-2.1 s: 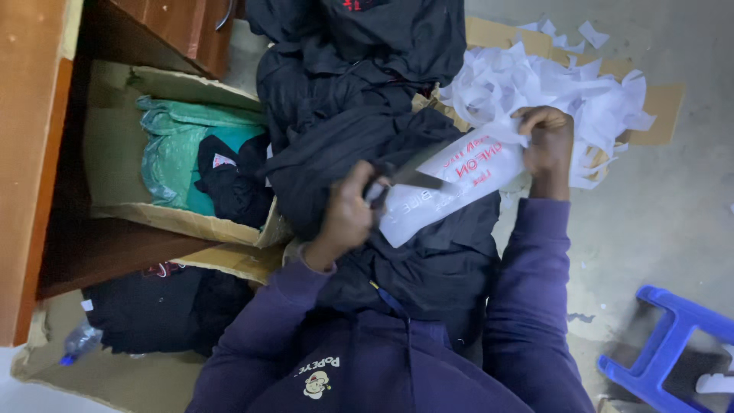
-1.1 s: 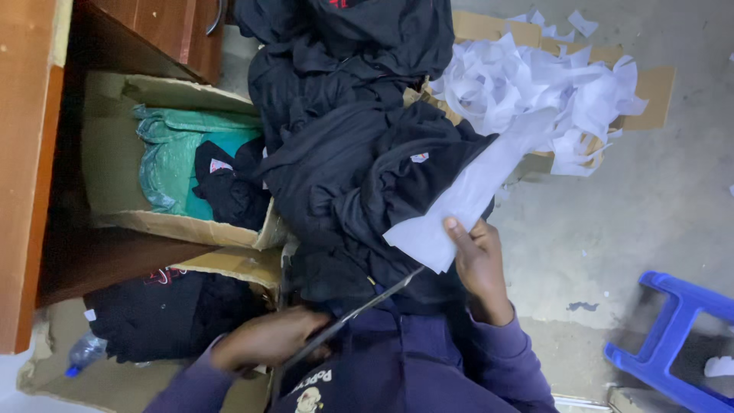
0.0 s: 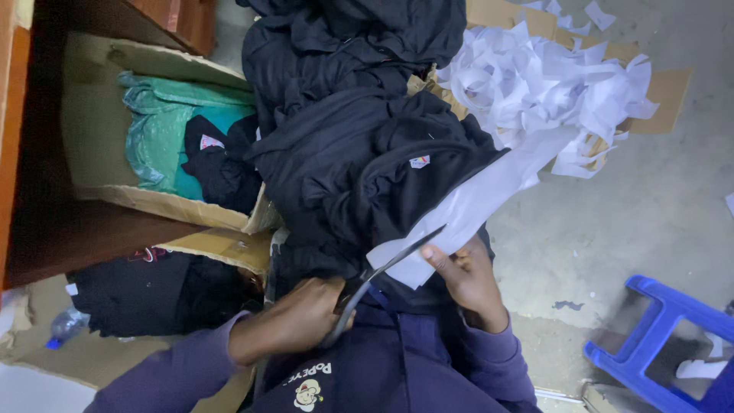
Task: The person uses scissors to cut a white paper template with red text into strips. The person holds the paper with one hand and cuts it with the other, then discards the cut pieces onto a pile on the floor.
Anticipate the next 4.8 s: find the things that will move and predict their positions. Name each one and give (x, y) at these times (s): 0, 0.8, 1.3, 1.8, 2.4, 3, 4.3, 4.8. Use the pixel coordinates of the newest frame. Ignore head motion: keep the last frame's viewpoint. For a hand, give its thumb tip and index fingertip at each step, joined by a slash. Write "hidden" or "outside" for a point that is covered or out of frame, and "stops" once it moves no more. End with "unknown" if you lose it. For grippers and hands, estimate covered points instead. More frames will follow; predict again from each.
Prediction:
large black-handled scissors: (369, 276) (409, 243) (423, 197) (465, 67) (330, 38) (235, 141) (336, 198) (367, 287)
black embroidered shirt: (367, 178) (372, 173) (369, 170) (419, 182) (407, 172) (388, 190) (380, 184) (373, 189)
white backing paper with red text: (464, 209) (452, 215) (434, 201) (420, 177) (420, 139) (388, 190) (431, 174) (458, 166)
plain white paper strip: hidden hidden (448, 201) (594, 145) hidden hidden hidden hidden
left hand: (352, 323)/(341, 314) (407, 288)/(387, 295) (423, 243)/(406, 255) (469, 119)/(455, 106) (405, 79)/(397, 79) (330, 186)/(320, 178) (350, 242)/(346, 239) (352, 342)/(341, 343)
right hand: (428, 252)/(429, 261) (410, 267)/(418, 276) (406, 271)/(407, 273) (522, 157)/(511, 157) (486, 208)/(459, 206) (463, 245)/(470, 234) (390, 207)/(387, 205) (447, 207)/(449, 198)

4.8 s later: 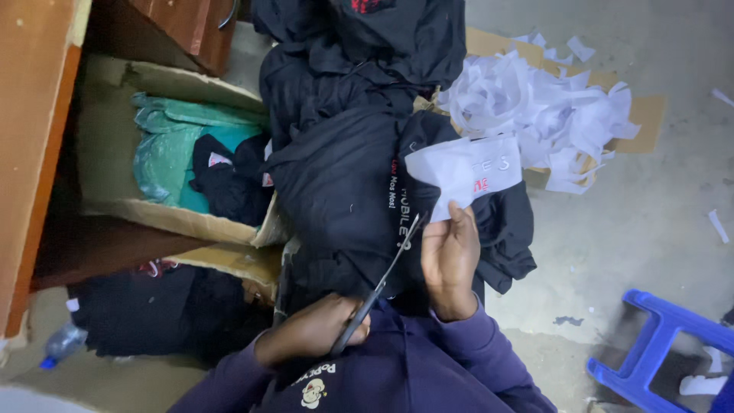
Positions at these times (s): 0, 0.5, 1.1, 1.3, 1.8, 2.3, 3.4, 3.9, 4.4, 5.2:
large black-handled scissors: (378, 289) (395, 279) (398, 239) (374, 255) (347, 285) (378, 281) (373, 282) (369, 290) (371, 308) (409, 278)
black embroidered shirt: (384, 195) (386, 190) (390, 189) (388, 186) (393, 190) (394, 186) (400, 186) stops
white backing paper with red text: (463, 172) (475, 166) (466, 183) (462, 194) (469, 199) (472, 209) (495, 231) (486, 233) (485, 228) (463, 241)
left hand: (366, 343)/(355, 345) (389, 329)/(379, 323) (392, 285)/(378, 281) (353, 295)/(347, 284) (309, 324)/(309, 313) (361, 321)/(352, 308) (328, 307)/(328, 298) (345, 333)/(338, 322) (344, 353)/(336, 341) (390, 319)/(382, 307)
right hand: (455, 210)/(456, 202) (465, 211)/(469, 187) (427, 242)/(427, 220) (454, 238)/(442, 229) (441, 246)/(431, 241) (434, 267)/(429, 273) (479, 257)/(476, 279) (468, 257)/(452, 264) (468, 253)/(460, 272) (431, 283)/(420, 287)

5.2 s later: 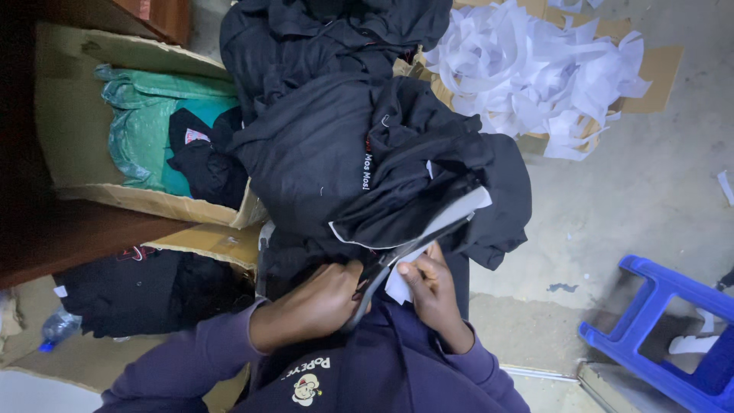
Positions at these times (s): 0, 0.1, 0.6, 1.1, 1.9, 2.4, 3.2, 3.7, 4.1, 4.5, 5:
large black-handled scissors: (387, 263) (389, 261) (376, 251) (369, 261) (387, 262) (376, 260) (336, 110) (112, 144) (286, 159) (260, 128) (370, 289)
black embroidered shirt: (376, 166) (377, 166) (379, 165) (387, 166) (392, 163) (387, 163) (375, 176) (366, 183) (372, 183) (371, 178) (360, 175)
white backing paper with red text: (442, 224) (442, 226) (423, 242) (437, 253) (427, 254) (362, 204) (351, 151) (137, 177) (229, 179) stops
crumpled white paper strip: hidden hidden hidden hidden hidden (408, 262) (416, 270) (497, 153) hidden hidden hidden
left hand: (367, 306)/(358, 294) (371, 306)/(360, 292) (328, 275)/(330, 266) (329, 289)/(335, 270) (346, 297)/(343, 283) (344, 313)/(331, 312) (340, 160)/(319, 138) (120, 190)/(102, 180) (277, 195)/(274, 186) (269, 174)/(252, 161) (339, 300)/(338, 297)
right hand: (406, 271)/(397, 273) (409, 271)/(404, 278) (496, 277)/(470, 244) (471, 271)/(468, 260) (441, 277)/(438, 269) (397, 267)/(399, 265) (407, 278)/(404, 273) (491, 156)/(494, 152) (534, 71)/(534, 91) (453, 177)/(469, 173) (443, 168)/(431, 188)

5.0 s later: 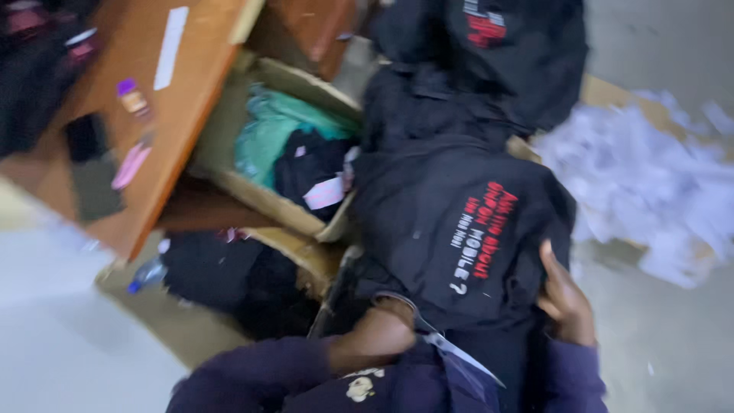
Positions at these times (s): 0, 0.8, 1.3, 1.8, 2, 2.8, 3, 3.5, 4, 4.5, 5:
large black-handled scissors: (436, 340) (465, 347) stops
black embroidered shirt: (464, 229) (474, 240) (468, 243) (471, 236) (473, 238) (473, 239) (475, 236) (476, 235) (475, 234) (473, 238) (489, 241)
pink thread snips: (132, 164) (156, 140) (433, 226) (500, 241) (502, 241) (508, 237) (510, 237) (509, 234) (506, 232) (504, 231) (388, 155)
left hand: (407, 339)/(406, 335) (191, 160)/(145, 143) (411, 240)/(423, 226) (490, 253)/(503, 238) (491, 253)/(505, 241) (496, 249)/(511, 241) (496, 248)/(510, 243) (498, 246)/(509, 244) (493, 245)/(506, 243) (493, 244)/(506, 239) (396, 177)/(402, 177)
right hand: (552, 247)/(532, 263) (524, 297)/(524, 280) (522, 309)/(515, 267) (527, 313)/(521, 274) (526, 318)/(521, 280) (517, 320)/(519, 281) (517, 314)/(520, 274) (516, 316)/(519, 277) (513, 313)/(515, 275) (517, 311)/(516, 275) (557, 328)/(551, 290)

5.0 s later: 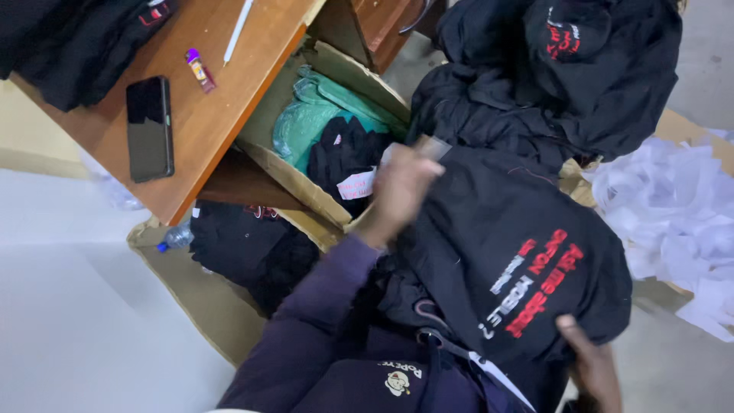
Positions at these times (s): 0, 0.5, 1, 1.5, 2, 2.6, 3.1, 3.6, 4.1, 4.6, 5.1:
black embroidered shirt: (510, 252) (500, 241) (507, 237) (511, 246) (522, 234) (521, 238) (490, 259) (498, 262) (504, 255) (503, 259) (508, 262)
white backing paper with red text: hidden hidden hidden (512, 303) (666, 274) (569, 314) (529, 280) (547, 265) (559, 265) (556, 281) (559, 252)
pink thread snips: (427, 151) (227, 93) (226, 119) stops
left hand: (429, 175)/(435, 176) (227, 97)/(213, 90) (528, 316)/(522, 245) (485, 312)/(511, 308) (562, 332)/(579, 315) (546, 298)/(538, 295) (487, 216)/(481, 228) (484, 229)/(512, 209) (539, 223)/(541, 218) (544, 198)/(551, 189) (547, 171)/(544, 168)
right hand: (569, 350)/(570, 311) (623, 322)/(610, 296) (520, 300)/(501, 284) (523, 289)/(534, 288) (690, 274)/(690, 252) (610, 338)/(603, 348) (605, 340)/(593, 340) (611, 360)/(616, 318) (589, 350)/(580, 349) (553, 365)/(547, 353) (570, 334)/(569, 348)

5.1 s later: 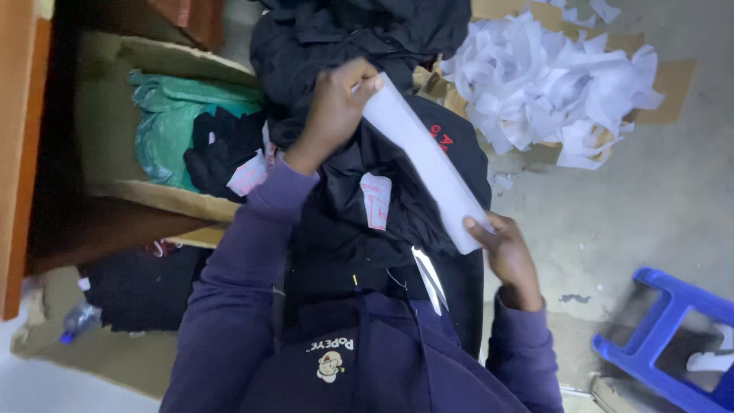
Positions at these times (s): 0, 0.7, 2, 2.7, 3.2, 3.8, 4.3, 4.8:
large black-handled scissors: (420, 259) (420, 259) (353, 307) (374, 266) (384, 216) (368, 134) (393, 45) (254, 56)
black embroidered shirt: (390, 189) (378, 165) (378, 174) (382, 181) (379, 171) (393, 178) (404, 187) (393, 174)
white backing paper with red text: (427, 161) (433, 156) (428, 148) (425, 161) (411, 168) (394, 167) (386, 174) (373, 148)
plain white paper strip: hidden hidden hidden hidden hidden (398, 183) (500, 124) hidden
left hand: (380, 89)/(377, 86) (382, 223)/(386, 224) (338, 353)/(341, 346) (382, 303)/(367, 310) (398, 270)/(384, 289) (384, 189)/(379, 204) (398, 91)/(374, 67) (324, 87)/(313, 86)
right hand: (468, 227)/(473, 239) (447, 218)/(440, 216) (433, 208)/(423, 198) (410, 228)/(403, 241) (405, 251)/(402, 272) (394, 248)/(393, 270) (506, 154)/(505, 152) (408, 231)/(415, 214)

